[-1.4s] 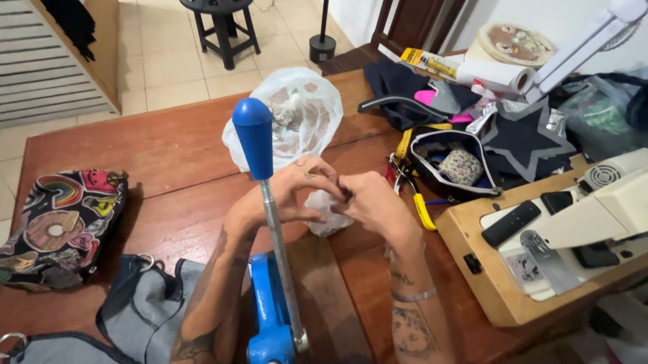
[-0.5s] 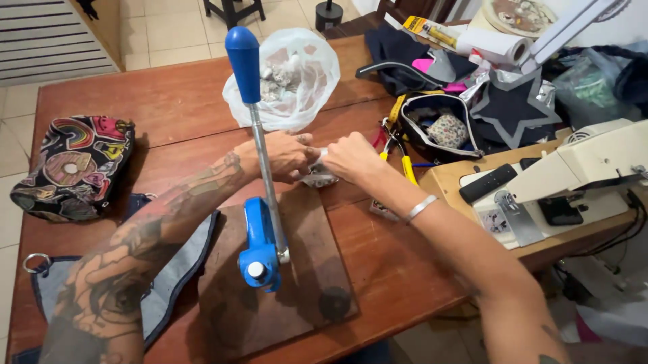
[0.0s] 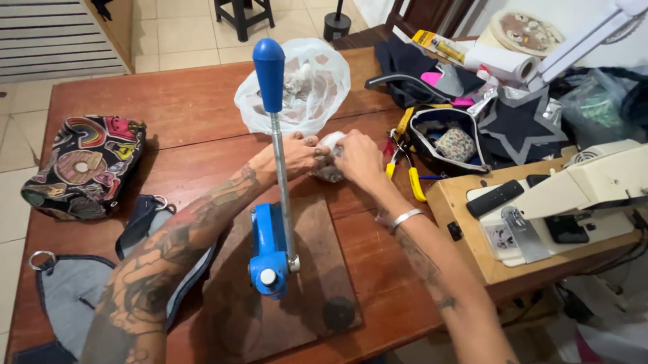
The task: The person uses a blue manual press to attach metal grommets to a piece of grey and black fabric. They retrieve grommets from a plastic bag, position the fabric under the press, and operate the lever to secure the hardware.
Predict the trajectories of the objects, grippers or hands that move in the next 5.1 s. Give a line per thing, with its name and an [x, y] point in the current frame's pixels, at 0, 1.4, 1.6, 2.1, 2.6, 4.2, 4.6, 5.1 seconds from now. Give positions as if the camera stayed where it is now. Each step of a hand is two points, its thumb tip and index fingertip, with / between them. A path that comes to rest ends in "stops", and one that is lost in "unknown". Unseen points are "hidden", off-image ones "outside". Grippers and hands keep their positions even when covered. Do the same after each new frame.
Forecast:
clear plastic bag of silver grommets: [329, 159] [338, 177] stops
small plastic bag of washers: hidden [315, 311] [322, 317] [321, 324] [342, 348] hidden hidden outside
small clear box of metal dies: [390, 216] [390, 216] [390, 216] [390, 216] [390, 216] [372, 210] [384, 147] [381, 152]
left hand: [308, 171]/[315, 166] [293, 360]/[292, 342] [315, 326]/[313, 315] [316, 323]/[317, 323] [328, 313]/[331, 333] unknown
right hand: [335, 158]/[336, 147] [325, 318]/[326, 314] [330, 329]/[327, 323] [331, 333]/[328, 331] [356, 344]/[358, 344] [366, 226]/[372, 195] [377, 155]/[385, 143] [349, 177]/[348, 132]

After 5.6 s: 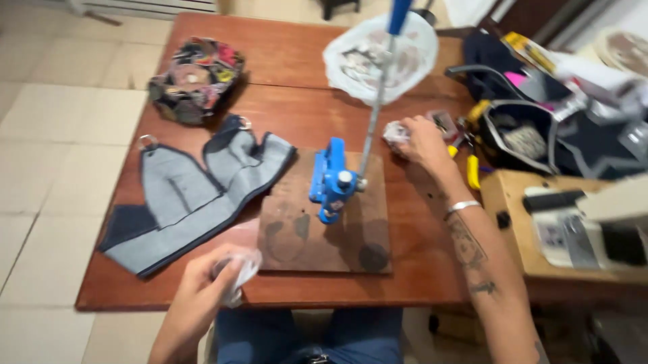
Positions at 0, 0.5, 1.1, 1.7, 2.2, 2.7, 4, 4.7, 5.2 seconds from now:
clear plastic bag of silver grommets: [398, 135] [412, 179] [426, 183] stops
small plastic bag of washers: [239, 273] [305, 325] [416, 247] [442, 255] [441, 251] [422, 238] [430, 229] [421, 227] [415, 224]
left hand: [243, 258]/[256, 265] [298, 314]/[313, 310] [421, 263]/[418, 248] [425, 251]/[427, 253] [412, 238]/[419, 243] [424, 227]/[412, 212] [411, 247]/[425, 231] [396, 255]/[416, 248] [272, 279]/[247, 231]
right hand: [400, 145]/[400, 127] [414, 191]/[416, 175] [426, 243]/[430, 227] [454, 269]/[462, 251] [459, 257]/[465, 248] [436, 234]/[436, 229] [437, 247]/[429, 234] [423, 243]/[420, 226] [360, 278]/[372, 239]

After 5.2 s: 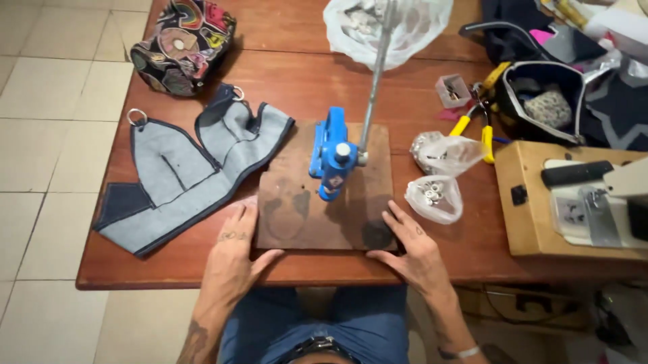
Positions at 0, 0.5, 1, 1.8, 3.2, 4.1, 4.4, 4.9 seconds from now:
small plastic bag of washers: [434, 198] [434, 198] [434, 198] [410, 106] [403, 126] [406, 121] stops
blue hand press on wooden base: [334, 157] [326, 129] [327, 121] stops
small bunch of silver washers: hidden hidden hidden hidden hidden hidden [408, 107] [358, 131]
left hand: [280, 254]/[253, 206] [279, 226]/[252, 187] [277, 224]/[251, 184] [280, 217]/[258, 180] [396, 141]/[399, 134] [268, 267]/[273, 255] [263, 270]/[270, 258] [259, 270]/[266, 258]
right hand: [370, 253]/[384, 214] [367, 224]/[375, 185] [416, 222]/[429, 181] [412, 121]/[421, 92] [417, 119]/[417, 120] [411, 124]/[402, 122] [411, 111]/[407, 109] [360, 134]/[355, 131]

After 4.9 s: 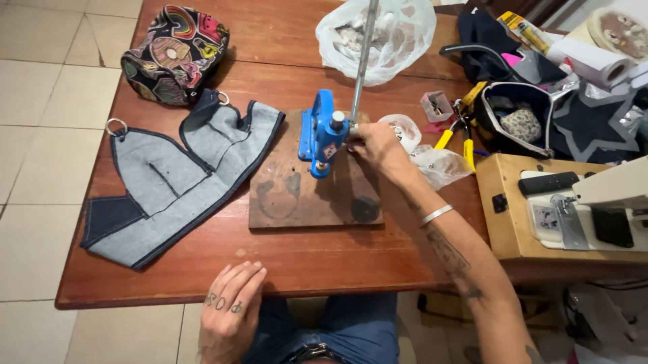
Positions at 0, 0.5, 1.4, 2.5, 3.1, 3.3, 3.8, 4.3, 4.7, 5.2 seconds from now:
clear plastic bag of silver grommets: [440, 167] [440, 167] [440, 167] [440, 167] [430, 169] [426, 164] [444, 166] stops
grey and black denim fabric piece: [187, 182] [187, 182] [206, 159] [158, 229] [180, 246] stops
single silver grommet: hidden hidden hidden hidden hidden hidden [465, 153] [326, 165] stops
left hand: [258, 285]/[265, 272] [231, 270]/[235, 259] [175, 104]/[176, 102] [167, 264]/[171, 265] [281, 290]/[289, 275] [275, 287]/[285, 278] [274, 294]/[282, 286] [272, 304]/[282, 293] [265, 291]/[261, 271] [280, 253]/[278, 232]
right hand: [351, 148]/[346, 145] [368, 133]/[358, 124] [335, 240]/[340, 221] [308, 247]/[287, 238] [447, 171]/[438, 164] [437, 176]/[431, 161] [464, 158]/[467, 148] [329, 170]/[335, 164] [335, 188]/[346, 176] [314, 252]/[338, 213]

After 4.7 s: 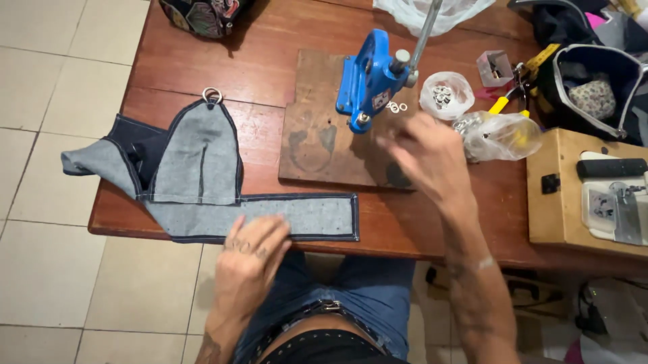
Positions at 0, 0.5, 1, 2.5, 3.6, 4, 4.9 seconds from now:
grey and black denim fabric piece: [202, 187] [211, 183] [223, 143] [218, 123] [221, 126] stops
left hand: [290, 241]/[288, 221] [307, 205]/[309, 183] [328, 125]/[316, 128] [348, 107]/[353, 80] [343, 112]/[355, 111] [356, 121]/[351, 122] [362, 122]/[362, 107]
right hand: [376, 144]/[389, 132] [342, 209]/[372, 172] [370, 133]/[372, 129] [371, 108]/[375, 106] stops

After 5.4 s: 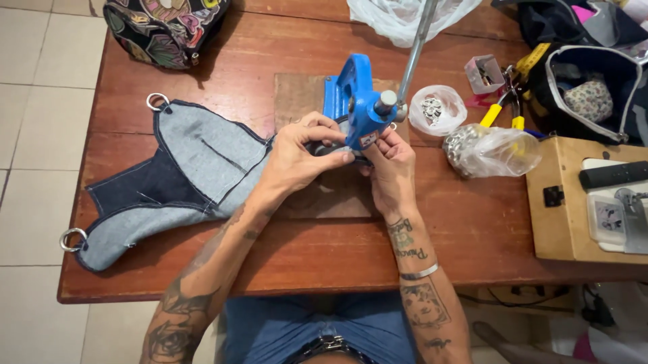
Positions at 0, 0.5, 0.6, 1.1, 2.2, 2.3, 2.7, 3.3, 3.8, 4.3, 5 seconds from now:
single silver washer: [393, 126] [393, 126] [393, 126] [393, 126] [393, 126] [404, 130] [399, 144] hidden hidden hidden hidden
right hand: [357, 138]/[364, 134] [356, 140]/[364, 135] [356, 140]/[364, 135] [355, 140]/[361, 136] [410, 123]/[411, 122] [402, 126]/[409, 122] [393, 143]/[397, 130] [350, 148]/[354, 141] [347, 159]/[351, 146] [340, 162]/[348, 146] [344, 159]/[358, 151]

